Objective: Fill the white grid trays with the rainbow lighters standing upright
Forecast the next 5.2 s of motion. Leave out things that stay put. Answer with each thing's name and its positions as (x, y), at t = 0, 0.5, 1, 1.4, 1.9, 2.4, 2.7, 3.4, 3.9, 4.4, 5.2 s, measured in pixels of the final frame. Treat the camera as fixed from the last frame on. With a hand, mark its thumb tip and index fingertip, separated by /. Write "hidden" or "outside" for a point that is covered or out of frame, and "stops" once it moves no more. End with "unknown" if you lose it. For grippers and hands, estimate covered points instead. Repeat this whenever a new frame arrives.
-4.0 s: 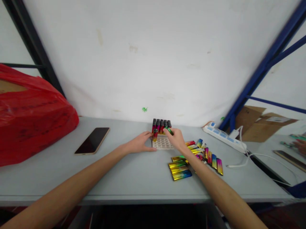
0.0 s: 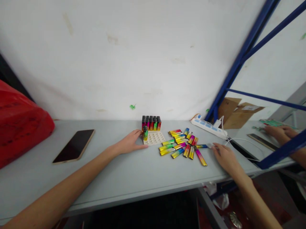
magenta and gold lighter: (201, 158) (201, 158) (201, 158) (200, 154) (165, 131) (159, 129) (159, 131) (152, 135) (149, 137) (146, 137) (146, 137)
white charging cable: (228, 141) (233, 144) (236, 150) stops
right hand: (213, 148)/(212, 145) (232, 148)/(234, 149) (215, 146)/(215, 147) (198, 152)/(198, 150) (158, 131)/(163, 137) (151, 128)/(158, 135) (152, 130)/(158, 136) (147, 134)/(152, 138) (146, 137)/(149, 138) (161, 129)/(163, 130) (164, 131)/(162, 131)

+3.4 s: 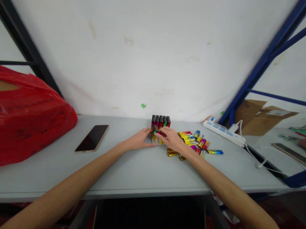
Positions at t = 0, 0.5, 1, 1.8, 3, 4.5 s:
green and gold lighter: hidden hidden (177, 131) (172, 128) (167, 132) (155, 136)
right hand: (156, 133)/(160, 137) (154, 136)/(158, 137) (170, 129)/(172, 130) (173, 131)/(170, 130) (164, 126)/(166, 137) (163, 142)/(167, 143)

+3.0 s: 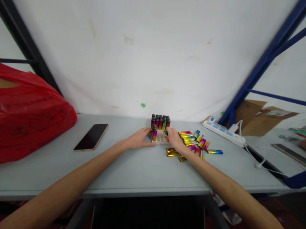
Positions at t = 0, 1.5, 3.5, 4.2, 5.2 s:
green and gold lighter: (166, 132) (155, 136) (152, 136) stops
green and gold lighter: (173, 150) (173, 150) (167, 129) (164, 131) (157, 129)
right hand: (164, 125)/(165, 137) (163, 142)/(166, 143) (163, 125)/(167, 135) (160, 127)/(165, 133) (170, 160)/(168, 155)

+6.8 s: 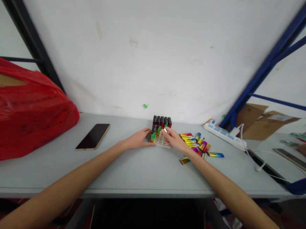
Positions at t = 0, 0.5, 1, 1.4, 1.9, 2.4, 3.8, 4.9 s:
green and gold lighter: (166, 130) (167, 134) (164, 134) (160, 133) stops
blue and gold lighter: (185, 160) (185, 160) (185, 160) (185, 160) (185, 160) (185, 153) (168, 132) (170, 133)
right hand: (161, 130)/(164, 136) (163, 133)/(169, 139) (161, 130)/(167, 137) (159, 133)/(160, 135) (170, 141)/(172, 143) (182, 159)/(181, 155) (164, 129)/(165, 130) (163, 131)/(168, 138)

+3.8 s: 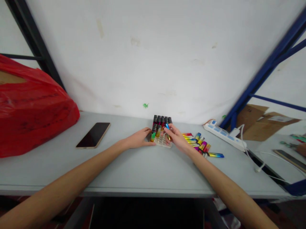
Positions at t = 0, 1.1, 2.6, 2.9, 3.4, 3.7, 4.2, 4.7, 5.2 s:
blue and gold lighter: (168, 132) (170, 133) (159, 133) stops
red and gold lighter: (186, 135) (186, 135) (186, 135) (183, 135) (179, 134) (178, 125) (173, 129) (172, 132) (169, 131)
right hand: (164, 129)/(165, 130) (164, 131)/(168, 138) (158, 133)/(162, 137) (186, 132)/(181, 127) (181, 135)/(179, 134) (177, 126)/(176, 126) (171, 123)/(170, 130) (166, 129)/(173, 137) (164, 129)/(167, 135)

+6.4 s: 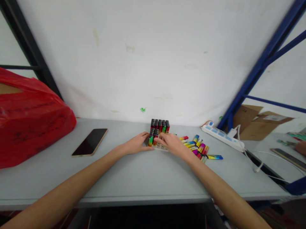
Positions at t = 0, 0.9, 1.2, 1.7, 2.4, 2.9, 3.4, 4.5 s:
green and gold lighter: hidden (173, 137) (175, 128) (169, 131) (167, 133) (159, 140) (155, 141) (153, 143)
red and gold lighter: (184, 138) (184, 138) (184, 138) (184, 138) (184, 138) (184, 138) (184, 138) (179, 129)
right hand: (155, 139)/(160, 141) (170, 133)/(171, 131) (171, 124)/(171, 125) (168, 124)/(169, 137) (166, 126)/(163, 136) (156, 136)/(161, 139) (157, 136)/(163, 140) (178, 130)/(177, 130)

